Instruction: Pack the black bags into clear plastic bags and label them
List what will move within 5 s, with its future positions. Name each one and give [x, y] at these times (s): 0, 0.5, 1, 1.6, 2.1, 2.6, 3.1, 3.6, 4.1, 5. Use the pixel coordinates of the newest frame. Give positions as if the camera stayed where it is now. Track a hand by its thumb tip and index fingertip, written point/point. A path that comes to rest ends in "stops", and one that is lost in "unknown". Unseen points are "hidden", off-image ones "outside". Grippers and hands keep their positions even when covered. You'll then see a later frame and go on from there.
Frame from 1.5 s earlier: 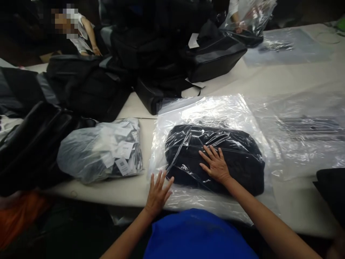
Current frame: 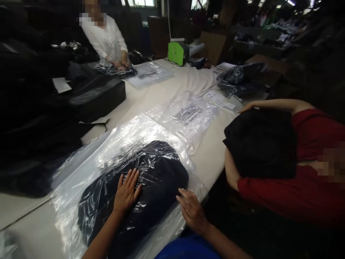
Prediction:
clear plastic bag with a black bag inside: [135, 198] [141, 188] [155, 170] [140, 191] [139, 195] [138, 194] [135, 192] [141, 188] [140, 189] [139, 183]
left hand: [141, 184]/[140, 171] [154, 192]/[160, 180] [167, 194]/[167, 178] [167, 196]/[164, 177] [166, 197]/[164, 179] [165, 199]/[174, 194] [163, 200]/[169, 195] [143, 252]/[132, 239] outside [76, 244]/[83, 237]
right hand: [187, 203]/[178, 194] [197, 190]/[197, 188] [201, 190]/[203, 196] [192, 196]/[189, 198] [188, 198]/[190, 204] [178, 184]/[180, 191] [165, 170]/[166, 177] [166, 170]/[165, 175] [165, 169]/[165, 173] [150, 186]/[153, 186]

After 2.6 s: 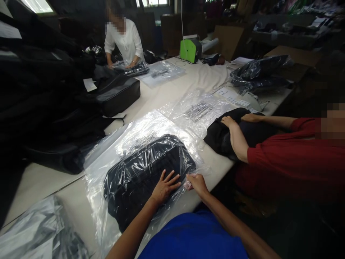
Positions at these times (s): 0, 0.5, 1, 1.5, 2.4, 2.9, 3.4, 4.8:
clear plastic bag with a black bag inside: [149, 180] [147, 178] [152, 175] [150, 175] [150, 170] [151, 171] [147, 174] [141, 157]
left hand: [172, 188]/[181, 184] [170, 187]/[176, 183] [152, 228]/[143, 215] [123, 232]/[128, 235] [103, 209]/[107, 206] [118, 245]/[95, 227] [101, 218]/[103, 224] [157, 178]/[159, 170]
right hand: [185, 175]/[186, 181] [173, 162]/[174, 168] [174, 162]/[173, 166] [173, 161]/[173, 165] [160, 173]/[162, 174] [160, 173]/[162, 173] [159, 172]/[161, 172] [169, 160]/[167, 153]

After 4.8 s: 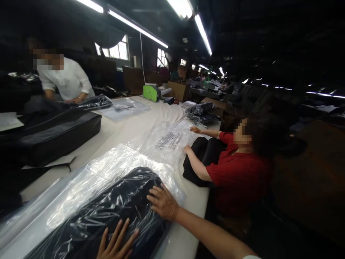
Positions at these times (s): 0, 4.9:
clear plastic bag with a black bag inside: [108, 219] [124, 221]
left hand: [136, 248]/[139, 230] [149, 223]/[149, 205]

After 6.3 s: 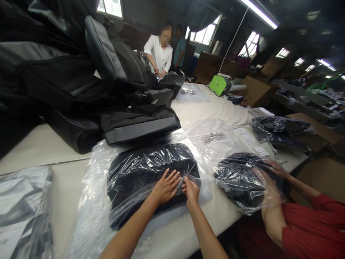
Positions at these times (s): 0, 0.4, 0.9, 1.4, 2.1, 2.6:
piece of clear tape: [182, 182] [182, 182] [195, 168] [183, 180] [180, 179] [182, 184]
right hand: [185, 176]/[184, 182] [184, 177]/[185, 184] [196, 163]/[195, 168] [185, 174]/[183, 177] [182, 175]/[183, 187] [186, 189]/[185, 193]

